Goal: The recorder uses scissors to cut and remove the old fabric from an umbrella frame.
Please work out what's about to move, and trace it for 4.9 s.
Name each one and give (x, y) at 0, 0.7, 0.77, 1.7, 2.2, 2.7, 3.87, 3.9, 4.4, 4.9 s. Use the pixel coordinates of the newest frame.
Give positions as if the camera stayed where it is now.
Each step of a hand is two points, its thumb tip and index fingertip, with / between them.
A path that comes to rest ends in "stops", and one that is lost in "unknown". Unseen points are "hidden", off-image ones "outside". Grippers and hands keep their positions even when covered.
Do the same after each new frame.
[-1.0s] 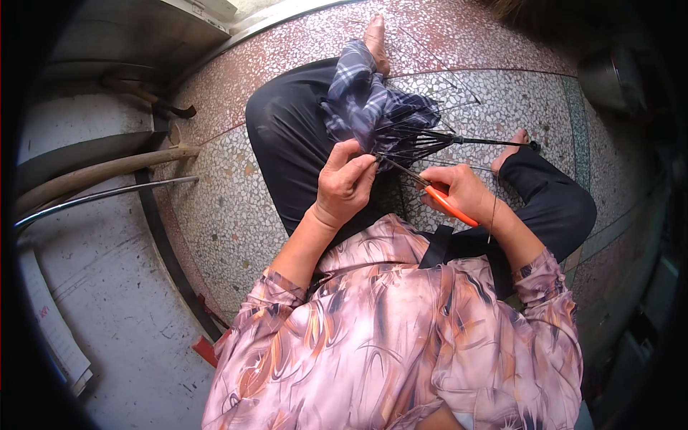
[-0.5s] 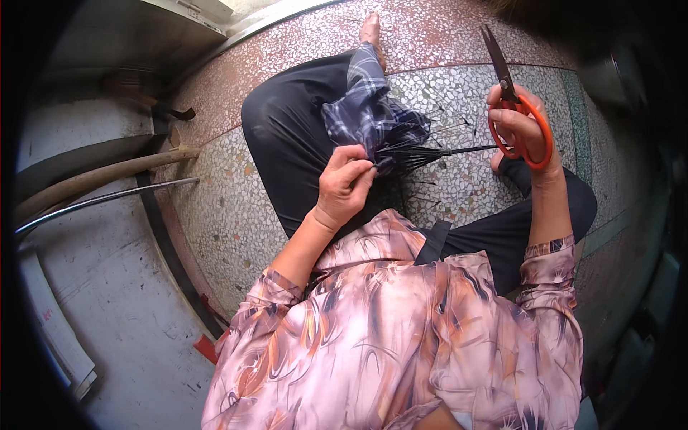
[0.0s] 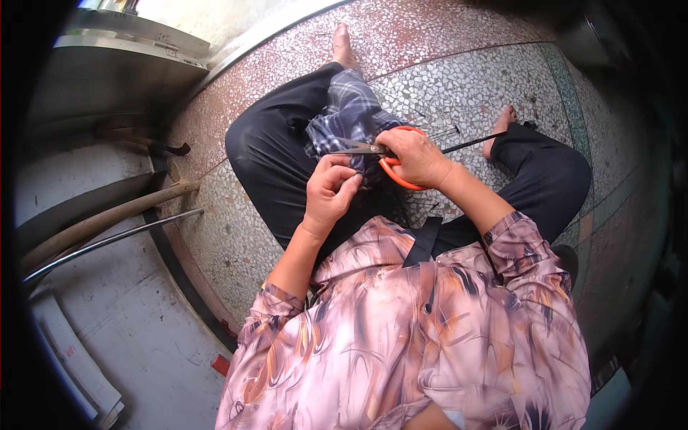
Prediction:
orange-handled scissors: (383, 153) (429, 122) (431, 118) (415, 119) (406, 146) (422, 112) (403, 150) (401, 151) (399, 163) (382, 180)
blue plaid umbrella: (360, 131) (393, 125) (393, 125) (376, 137) (397, 150) (391, 147) (395, 150) (395, 150) (390, 169) (366, 174)
left hand: (357, 177)/(355, 173) (384, 145)/(379, 139) (382, 142)/(373, 140) (378, 157)/(384, 160) (394, 177)/(403, 182) (364, 168)/(371, 169) (391, 184)/(397, 174) (390, 185)/(395, 175) (383, 194)/(382, 188) (370, 208)/(367, 202)
right hand: (391, 158)/(382, 142) (419, 137)/(425, 129) (418, 130)/(428, 122) (404, 129)/(406, 116) (397, 163)/(397, 158) (414, 121)/(413, 123) (399, 164)/(394, 149) (398, 164)/(394, 151) (393, 183)/(392, 172) (376, 194)/(379, 180)

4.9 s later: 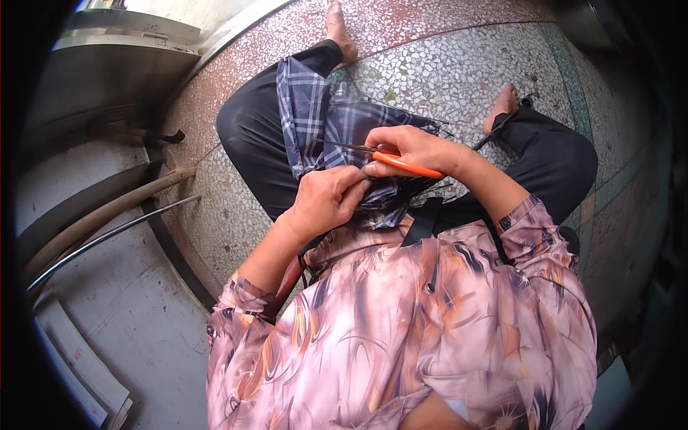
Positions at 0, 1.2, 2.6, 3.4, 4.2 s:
orange-handled scissors: (377, 156) (395, 194) (449, 122) (463, 151) (442, 168)
blue plaid umbrella: (360, 150) (350, 150) (374, 128) (366, 98) (370, 127)
left hand: (365, 186)/(363, 180) (339, 172)/(347, 174) (350, 166)/(344, 152) (281, 111)/(280, 93) (362, 157)/(354, 146)
right hand: (371, 171)/(374, 156) (390, 207)/(395, 220) (449, 130)/(450, 108) (462, 158)/(463, 138) (444, 174)/(439, 154)

